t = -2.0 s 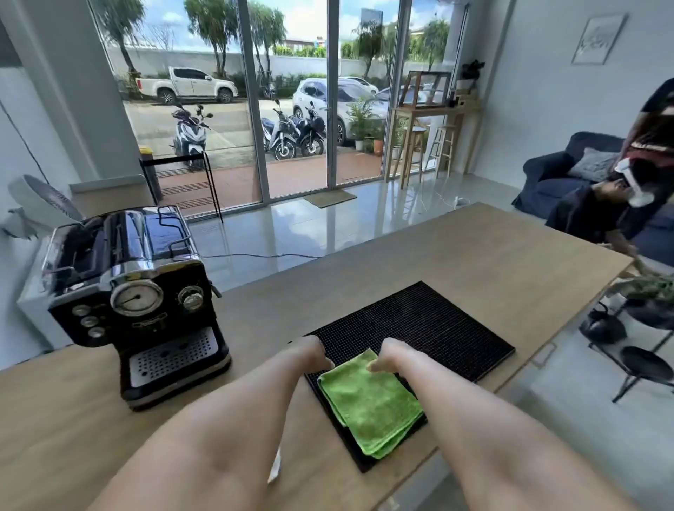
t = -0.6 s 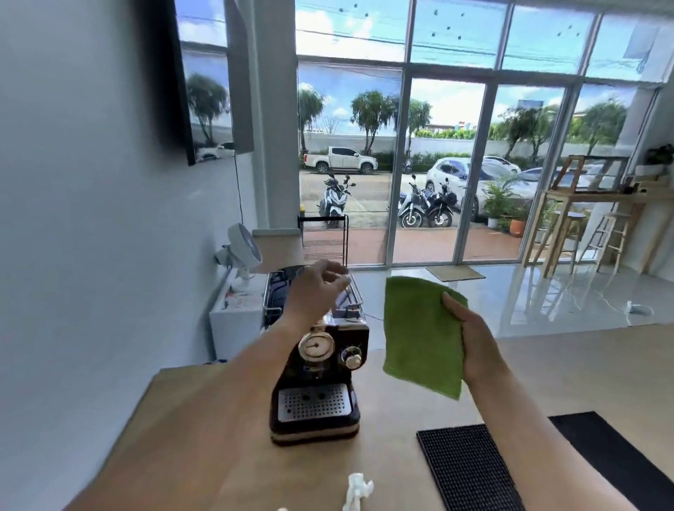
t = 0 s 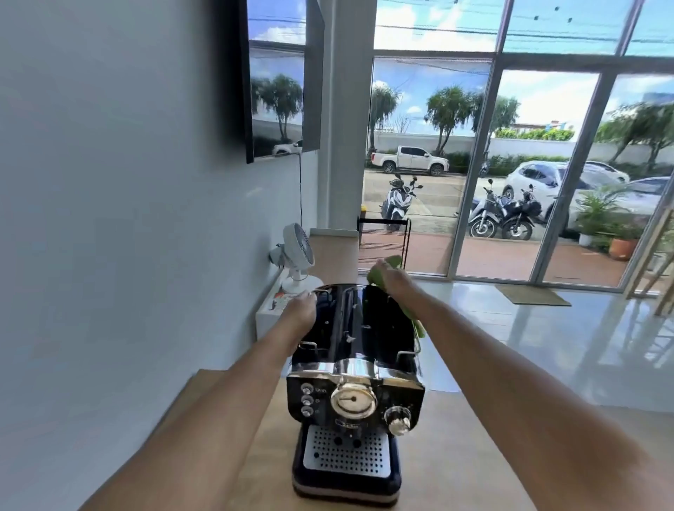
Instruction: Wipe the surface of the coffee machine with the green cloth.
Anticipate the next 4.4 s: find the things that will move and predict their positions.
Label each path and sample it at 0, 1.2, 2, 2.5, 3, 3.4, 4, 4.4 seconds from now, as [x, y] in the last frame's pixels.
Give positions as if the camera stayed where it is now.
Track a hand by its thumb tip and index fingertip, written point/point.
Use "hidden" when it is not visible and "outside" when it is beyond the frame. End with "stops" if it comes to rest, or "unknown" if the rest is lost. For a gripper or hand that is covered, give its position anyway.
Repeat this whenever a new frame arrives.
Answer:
green cloth: [385, 270] [344, 327] [366, 290] [331, 300] [325, 371] [399, 306] [369, 307] [341, 300]
right hand: [378, 260]/[370, 283] [325, 333]/[333, 350] [370, 249]/[363, 258] [327, 309]/[325, 291] [340, 388]/[311, 359] [400, 284]/[385, 280] [365, 326]/[363, 308] [337, 317]/[336, 294]

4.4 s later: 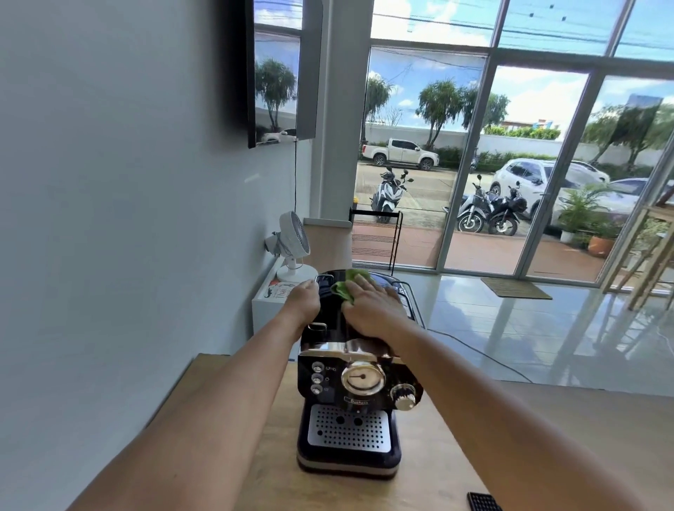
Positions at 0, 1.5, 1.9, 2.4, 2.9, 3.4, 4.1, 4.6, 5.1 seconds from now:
green cloth: [349, 284] [333, 336] [333, 343] [331, 345] [403, 350] [326, 353] [324, 342] [375, 316] [343, 294]
left hand: [315, 288]/[323, 299] [310, 286]/[319, 300] [315, 288]/[322, 302] [317, 286]/[328, 296] [311, 286]/[323, 293] [316, 284]/[317, 280] [315, 285]/[316, 282] [313, 286]/[321, 290] [314, 282]/[313, 277]
right hand: [345, 300]/[342, 278] [342, 354]/[330, 338] [358, 378]/[328, 360] [357, 372]/[330, 359] [425, 366]/[404, 340] [343, 357]/[314, 352] [327, 366]/[316, 347] [345, 279]/[343, 268] [346, 301]/[332, 294]

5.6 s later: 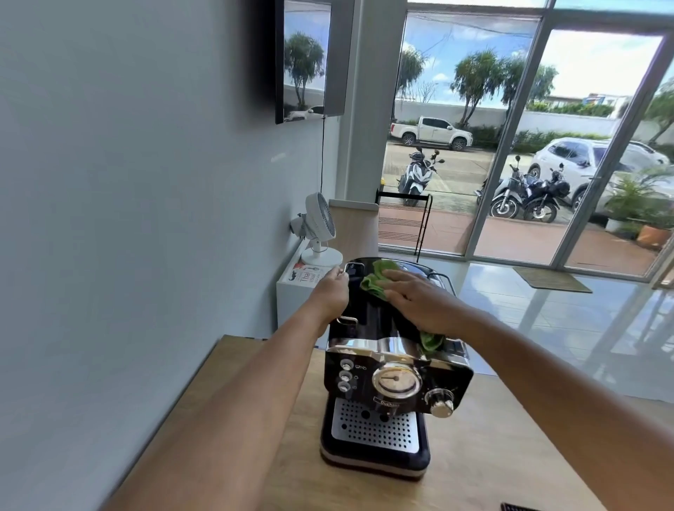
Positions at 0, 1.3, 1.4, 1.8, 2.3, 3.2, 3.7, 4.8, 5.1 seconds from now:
green cloth: [381, 280] [421, 283] [422, 284] [408, 274] [390, 260] [428, 288] [374, 284] [431, 356] [467, 291]
left hand: [345, 274]/[344, 268] [342, 274]/[354, 276] [342, 274]/[354, 276] [341, 274]/[356, 278] [343, 274]/[349, 272] [345, 274]/[357, 281] [343, 274]/[356, 283] [341, 292]/[344, 271] [345, 290]/[347, 287]
right hand: [383, 289]/[372, 278] [405, 267]/[406, 275] [410, 280]/[415, 284] [403, 267]/[397, 264] [389, 262]/[386, 252] [413, 307]/[418, 304] [369, 308]/[365, 279] [476, 390]/[437, 355] [483, 273]/[457, 251]

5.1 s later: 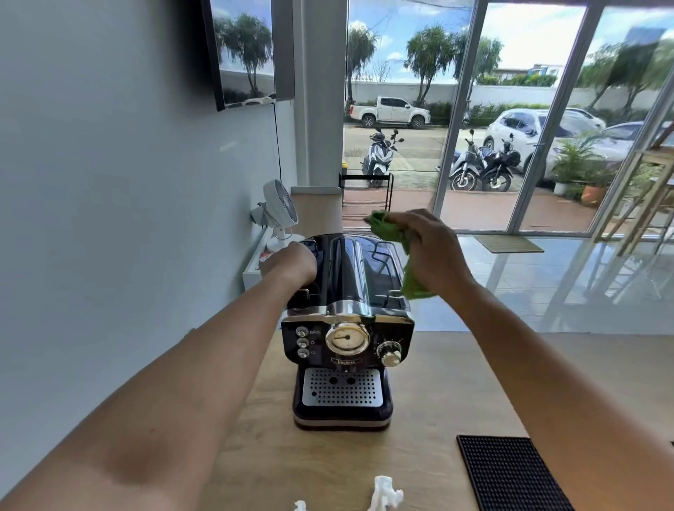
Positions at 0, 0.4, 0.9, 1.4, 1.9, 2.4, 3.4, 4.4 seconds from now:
green cloth: [401, 251] [366, 242] [391, 257] [402, 325] [380, 312] [343, 247] [330, 260] [337, 257]
left hand: [297, 265]/[299, 262] [288, 262]/[288, 239] [288, 262]/[289, 241] [291, 264]/[289, 247] [293, 265]/[293, 244] [295, 259]/[295, 255] [295, 249]/[295, 242] [296, 246]/[296, 240]
right hand: [413, 232]/[389, 215] [353, 231]/[340, 234] [408, 248]/[387, 252] [406, 309]/[395, 299] [382, 261]/[371, 250] [319, 259]/[334, 245] [321, 264]/[310, 252] [326, 261]/[324, 242]

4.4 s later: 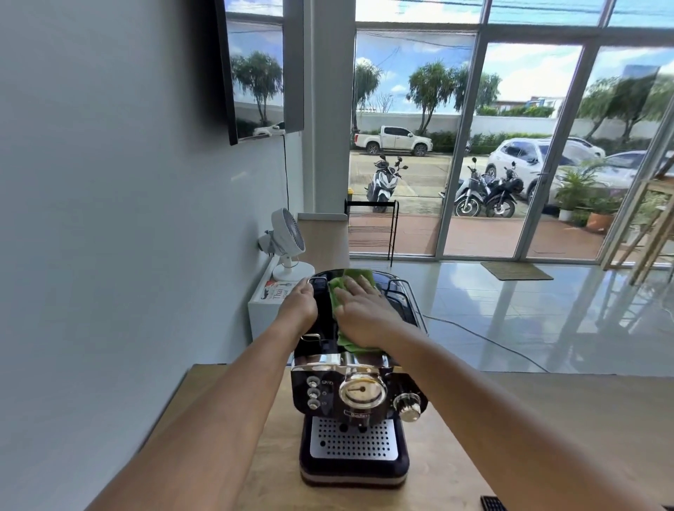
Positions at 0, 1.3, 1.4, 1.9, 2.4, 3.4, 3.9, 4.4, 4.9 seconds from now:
green cloth: [350, 297] [413, 307] [414, 311] [426, 388] [364, 429] [420, 300] [432, 330] [439, 363] [441, 339]
black and chrome coffee machine: [358, 377] [355, 371] [352, 371] [342, 389] [356, 361] [356, 382] stops
left hand: [307, 285]/[306, 277] [306, 290]/[310, 306] [309, 289]/[308, 306] [336, 289]/[338, 287] [369, 287]/[373, 289] [409, 300]/[393, 286] [405, 300]/[396, 298] [403, 303]/[394, 300] [406, 309]/[403, 297]
right hand: [339, 302]/[336, 281] [409, 286]/[407, 292] [410, 289]/[410, 298] [406, 345]/[412, 353] [377, 370]/[375, 356] [410, 274]/[404, 287] [440, 318]/[431, 303] [444, 361]/[449, 332] [443, 314]/[430, 299]

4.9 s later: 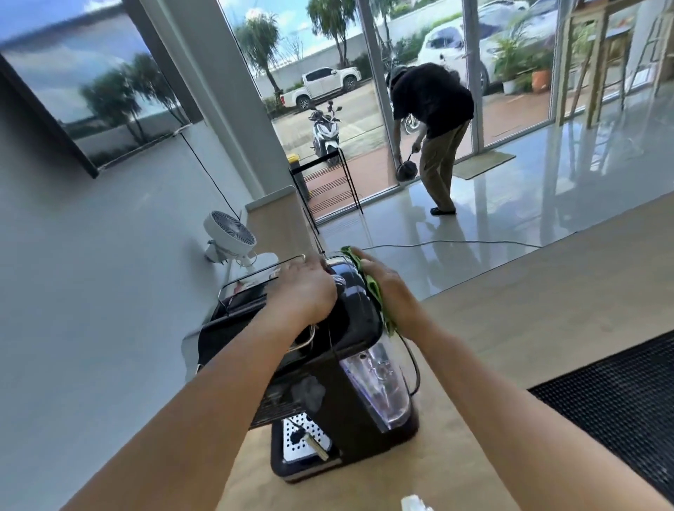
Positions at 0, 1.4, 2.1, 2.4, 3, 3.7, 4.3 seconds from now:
green cloth: [371, 287] [383, 329] [388, 342] [380, 318] [377, 336] [381, 425] [365, 385]
left hand: [318, 275]/[317, 262] [349, 269]/[334, 255] stops
right hand: [360, 262]/[347, 250] [366, 301]/[356, 309] [380, 320]/[369, 338] [367, 287]/[348, 293] [399, 328]/[384, 301] [394, 403]/[425, 392] [363, 382]/[399, 347]

